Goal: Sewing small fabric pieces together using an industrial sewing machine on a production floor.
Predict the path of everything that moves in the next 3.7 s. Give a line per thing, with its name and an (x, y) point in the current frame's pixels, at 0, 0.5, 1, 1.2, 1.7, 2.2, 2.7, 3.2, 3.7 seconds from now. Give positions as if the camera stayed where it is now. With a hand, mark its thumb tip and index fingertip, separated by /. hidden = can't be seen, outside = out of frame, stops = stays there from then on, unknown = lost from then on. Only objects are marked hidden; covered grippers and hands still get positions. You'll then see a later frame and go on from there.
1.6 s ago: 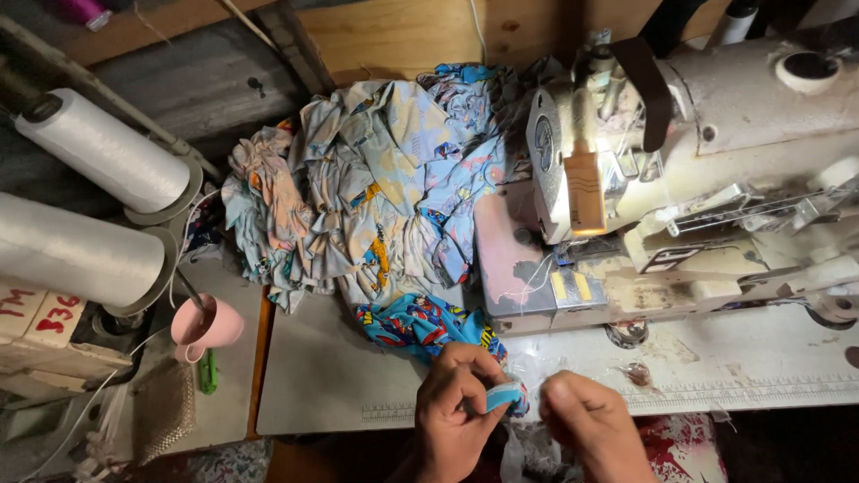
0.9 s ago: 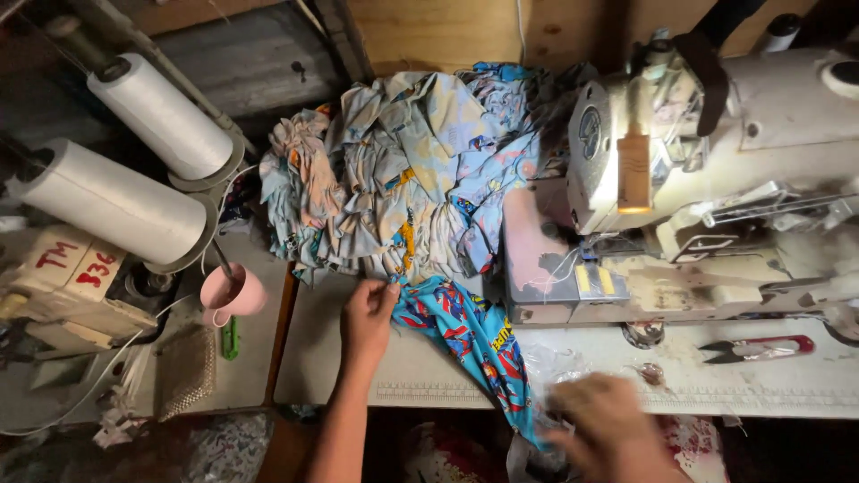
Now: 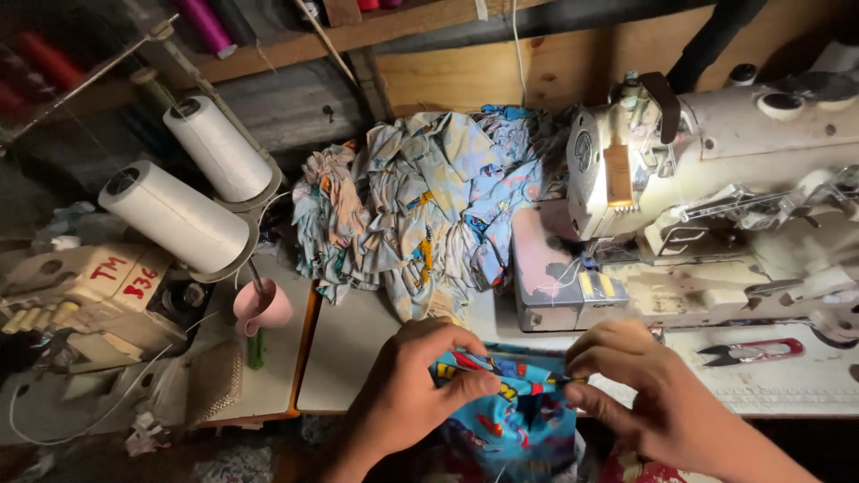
bright blue Superman-print garment: (510, 402) (477, 351) (557, 326) (554, 323) (545, 319) (545, 319) (544, 300) (549, 303) (533, 331)
left hand: (491, 367)/(475, 361) (476, 273)/(466, 273) (561, 242)/(557, 237) (565, 235)/(565, 219) (571, 236)/(566, 191) (566, 230)/(563, 192) (545, 228)/(536, 192) (516, 354)/(500, 300) (446, 364)/(440, 313)
right hand: (563, 402)/(566, 395) (527, 392)/(519, 390) (609, 362)/(607, 368) (610, 360)/(604, 359) (597, 350)/(590, 347) (599, 365)/(594, 355) (601, 315)/(589, 314) (608, 317)/(587, 330) (602, 385)/(594, 376)

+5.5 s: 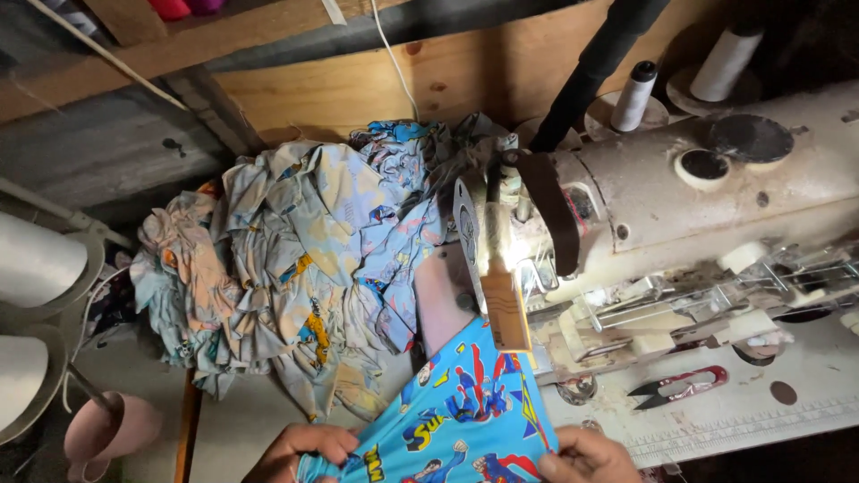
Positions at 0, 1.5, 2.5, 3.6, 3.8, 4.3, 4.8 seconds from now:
bright blue Superman-print garment: (456, 419) (450, 422) (445, 393) (490, 374) (493, 374) (500, 364) (418, 340)
left hand: (303, 463)/(343, 452) (296, 456)/(312, 454) (318, 457)/(300, 432) (472, 322)/(463, 300) (469, 323)/(459, 301) (479, 318)/(474, 310) (397, 277)/(391, 267)
right hand: (538, 458)/(528, 444) (546, 464)/(536, 449) (516, 413)/(513, 415) unknown

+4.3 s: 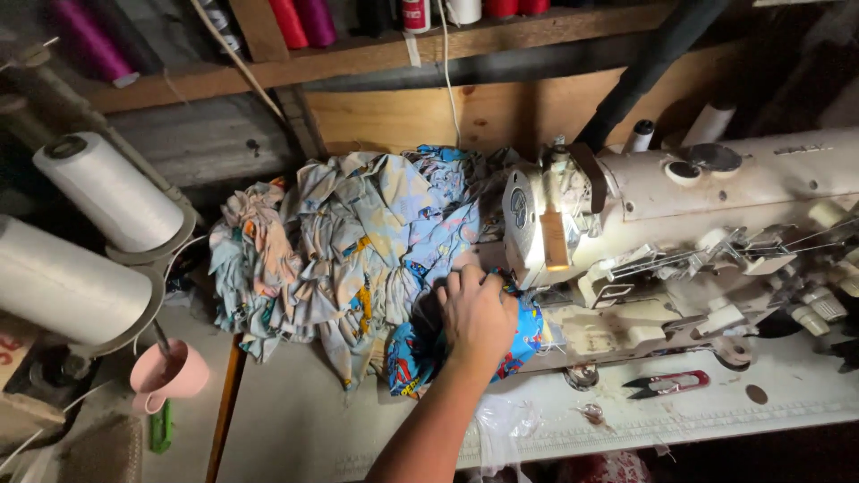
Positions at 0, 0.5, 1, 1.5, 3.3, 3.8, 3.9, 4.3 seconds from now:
bright blue Superman-print garment: (517, 335) (445, 319) (443, 318) (454, 318) hidden hidden hidden hidden
inside-out pale blue printed garment: hidden hidden hidden hidden (410, 296) (410, 296) (410, 296) (419, 279)
red and black thread snips: (666, 384) (666, 384) (641, 374) (499, 329) (632, 398) stops
left hand: (502, 296)/(497, 291) (433, 264)/(429, 257) (477, 332)/(451, 333) (471, 335)/(464, 355) unknown

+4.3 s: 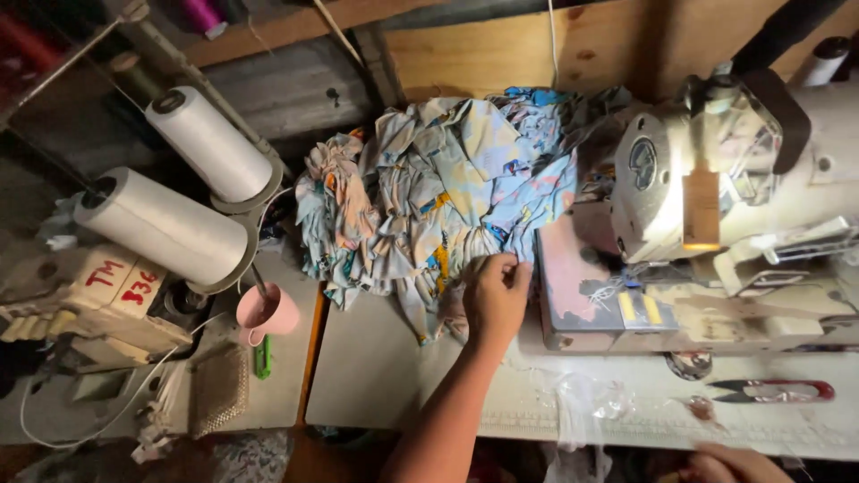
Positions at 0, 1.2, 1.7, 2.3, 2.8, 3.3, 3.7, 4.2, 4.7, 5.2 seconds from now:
inside-out pale blue printed garment: (510, 244) (517, 356) (517, 339) (512, 335) (504, 346) (517, 349) (517, 344) (518, 346) (501, 365) (504, 367)
red and black thread snips: (772, 390) (772, 390) (772, 390) (680, 433) (639, 440) (615, 420) (754, 378) (744, 369) stops
left hand: (520, 268)/(516, 269) (487, 332)/(517, 293) (632, 402)/(626, 390) (599, 427)/(597, 415) (594, 412)/(586, 407) (593, 407)/(594, 406) (613, 417)/(610, 409) (621, 428)/(591, 423) (539, 404)/(531, 435) (573, 455)/(565, 430)

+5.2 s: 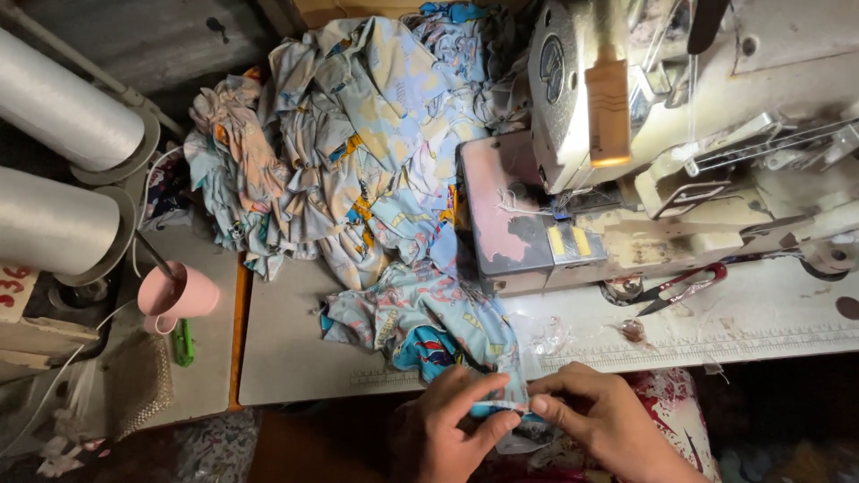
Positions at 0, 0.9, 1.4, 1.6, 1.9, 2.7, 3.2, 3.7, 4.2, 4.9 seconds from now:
inside-out pale blue printed garment: (429, 329) (430, 325) (426, 328) (426, 329) (425, 332) (426, 335) (430, 337) (497, 299) (531, 259) (522, 251)
left hand: (511, 407)/(504, 381) (500, 404)/(499, 415) (509, 437)/(515, 443) (508, 445)/(513, 450) (497, 424)/(504, 433) (506, 433)/(510, 398) (495, 413)/(497, 403) (493, 242)/(491, 256) (533, 196)/(523, 194) (551, 181)/(542, 133)
right hand: (535, 401)/(529, 391) (535, 416)/(543, 413) (535, 448)/(530, 443) (531, 454)/(527, 446) (537, 440)/(533, 430) (525, 440)/(518, 406) (542, 417)/(537, 390) (541, 311)/(537, 343) (575, 265)/(571, 310) (575, 261)/(568, 300)

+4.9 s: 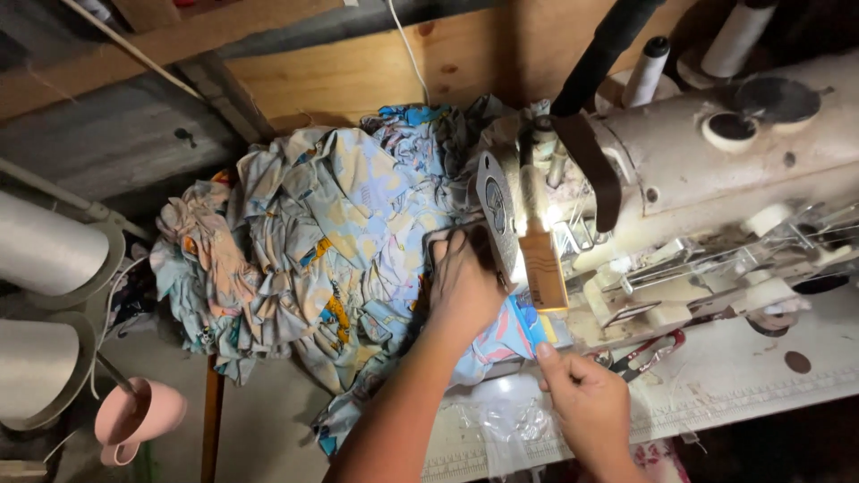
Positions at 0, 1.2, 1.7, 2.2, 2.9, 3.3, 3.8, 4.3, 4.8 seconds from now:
inside-out pale blue printed garment: (494, 342) (463, 337) (464, 344) (461, 357) (485, 338) (466, 348) (501, 356) (488, 331) (493, 335)
left hand: (512, 273)/(498, 230) (497, 288)/(496, 283) (481, 287)/(484, 295) (489, 304)/(494, 291) (484, 368)/(466, 334) (412, 365)/(414, 340) (509, 326)/(503, 314) (495, 297)/(480, 303) (496, 310)/(498, 306)
right hand: (544, 349)/(543, 387) (555, 344)/(531, 320) (552, 329)/(534, 310) (544, 339)/(530, 336) (523, 378)/(539, 403) (534, 397)/(538, 426) (538, 400)/(532, 407) (532, 356)/(517, 347) (535, 355)/(532, 366)

